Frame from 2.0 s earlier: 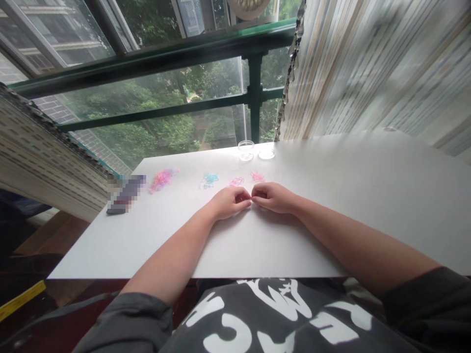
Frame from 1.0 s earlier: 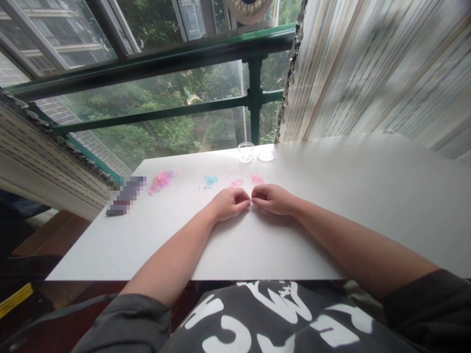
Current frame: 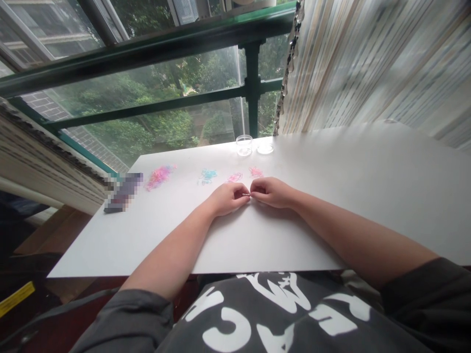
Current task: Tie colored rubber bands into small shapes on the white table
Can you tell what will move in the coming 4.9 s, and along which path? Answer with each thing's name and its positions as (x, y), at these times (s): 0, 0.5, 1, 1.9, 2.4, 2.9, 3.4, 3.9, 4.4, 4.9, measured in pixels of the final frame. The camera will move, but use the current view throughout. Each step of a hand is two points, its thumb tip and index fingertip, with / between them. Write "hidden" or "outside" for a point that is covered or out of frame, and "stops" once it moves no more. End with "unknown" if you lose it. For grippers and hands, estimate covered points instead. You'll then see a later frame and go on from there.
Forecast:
left hand: (249, 199)/(249, 198) (249, 199)/(249, 198) (249, 199)/(249, 198) (249, 200)/(249, 198) (249, 199)/(249, 198) (249, 200)/(249, 198) (249, 198)/(248, 198) (249, 195)/(248, 196) (244, 193)/(245, 194) (239, 191)/(240, 192)

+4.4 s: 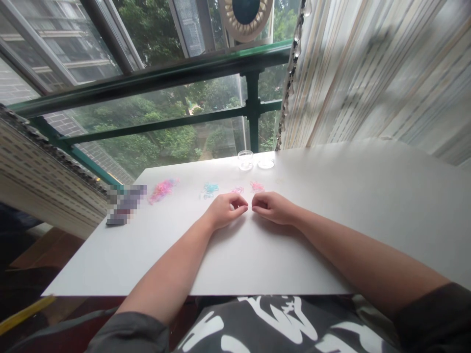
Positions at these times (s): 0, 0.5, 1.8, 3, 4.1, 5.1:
small pale rubber band: (250, 208) (247, 203) (238, 198) (249, 201) (283, 180) hidden
left hand: (246, 207)/(247, 208) (241, 205)/(242, 205) (236, 198)/(237, 200) (244, 202)/(244, 200) (208, 182)/(212, 183) (149, 204)/(147, 196)
right hand: (255, 208)/(256, 210) (257, 210)/(256, 212) (256, 209)/(256, 212) (255, 202)/(256, 202) (286, 179)/(285, 181) (253, 212)/(257, 218)

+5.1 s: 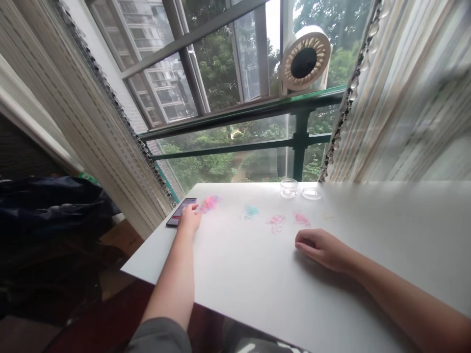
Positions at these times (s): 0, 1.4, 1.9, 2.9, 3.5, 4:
small pink rubber band: hidden (237, 207) (297, 225) (294, 230) (293, 237) (259, 212)
left hand: (198, 213)/(198, 206) (236, 208)/(237, 206) (295, 226)/(295, 225) (288, 231)/(289, 229) (292, 237)/(292, 237) (258, 207)/(260, 210)
right hand: (297, 245)/(302, 252) (297, 247)/(299, 252) (300, 234)/(297, 225) (301, 235)/(302, 236) (299, 243)/(299, 243) (300, 243)/(299, 245)

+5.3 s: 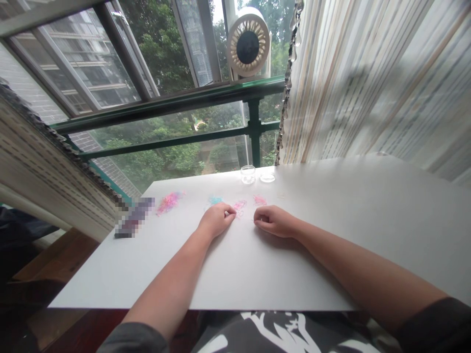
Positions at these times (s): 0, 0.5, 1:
small pink rubber band: (235, 215) (236, 216) (250, 204)
left hand: (234, 216)/(236, 216) (236, 216)/(236, 216) (247, 204)/(247, 205)

